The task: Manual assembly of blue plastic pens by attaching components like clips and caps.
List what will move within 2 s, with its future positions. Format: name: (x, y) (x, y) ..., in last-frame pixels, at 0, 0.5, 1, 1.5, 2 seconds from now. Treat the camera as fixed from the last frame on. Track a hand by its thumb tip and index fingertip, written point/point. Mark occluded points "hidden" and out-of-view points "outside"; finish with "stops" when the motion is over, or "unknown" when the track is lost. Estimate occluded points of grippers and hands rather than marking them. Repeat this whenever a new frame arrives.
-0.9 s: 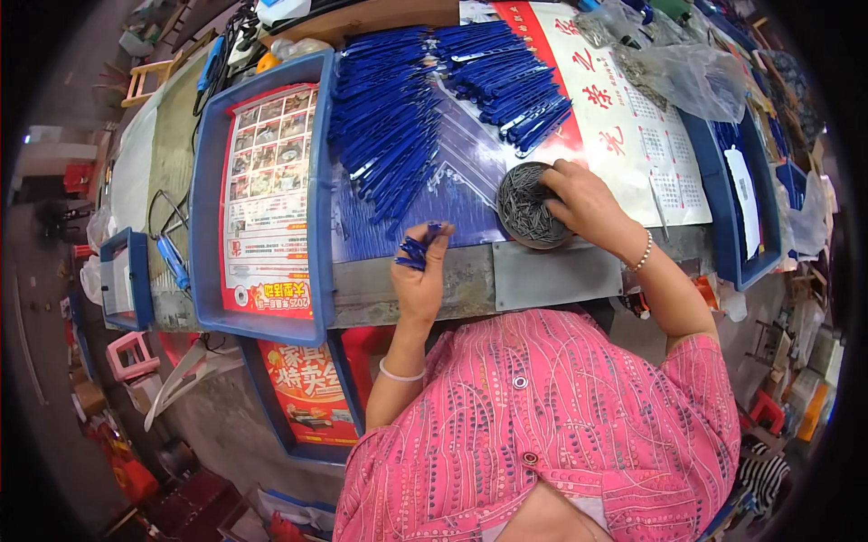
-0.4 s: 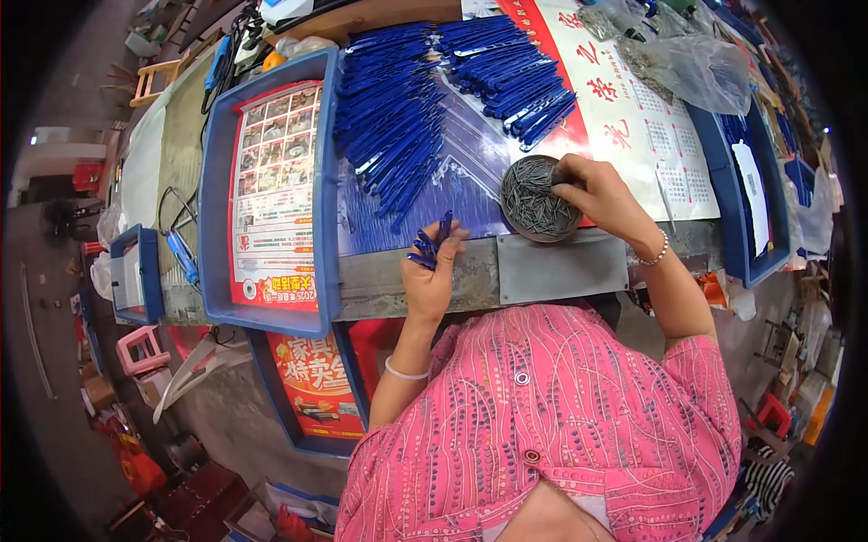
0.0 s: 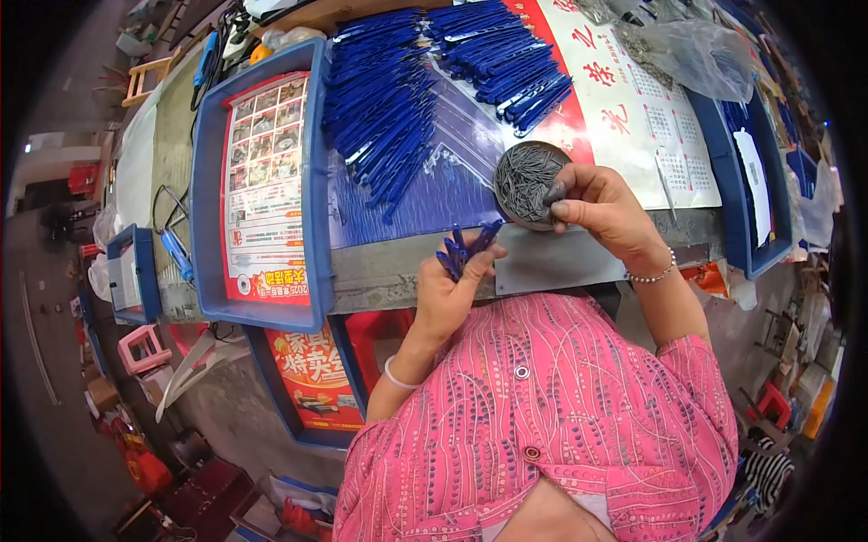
bunch of blue plastic pen parts: (454, 253) (460, 267) (464, 268) (455, 262) (352, 242)
single blue plastic pen part: (486, 236) (496, 251) (498, 253) (485, 245) (409, 156)
small metal pin: (549, 206) (525, 229) (514, 237) hidden hidden
left hand: (488, 253)/(487, 240) (492, 263)/(493, 254) (494, 267)/(495, 259) (480, 262)/(484, 250) (375, 221)/(384, 214)
right hand: (556, 211)/(549, 194) (531, 222)/(532, 216) (520, 236)/(528, 227) (507, 233)/(514, 225) (426, 125)/(433, 130)

